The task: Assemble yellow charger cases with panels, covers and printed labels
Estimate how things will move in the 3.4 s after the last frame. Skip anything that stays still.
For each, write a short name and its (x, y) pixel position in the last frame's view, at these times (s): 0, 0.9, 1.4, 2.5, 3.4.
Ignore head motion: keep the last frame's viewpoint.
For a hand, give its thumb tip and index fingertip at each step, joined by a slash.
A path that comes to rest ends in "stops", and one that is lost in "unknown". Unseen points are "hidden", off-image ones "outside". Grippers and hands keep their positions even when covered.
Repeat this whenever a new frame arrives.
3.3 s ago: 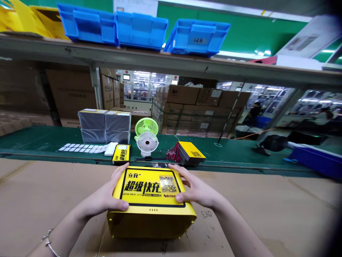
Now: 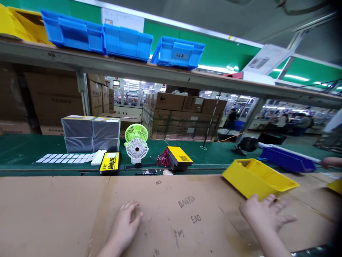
left hand: (142, 212)/(141, 204) (147, 226)/(141, 203) (148, 229)/(141, 203) (143, 221)/(141, 203) (142, 222)/(141, 203)
right hand: (244, 196)/(251, 193) (174, 162)/(178, 160) stops

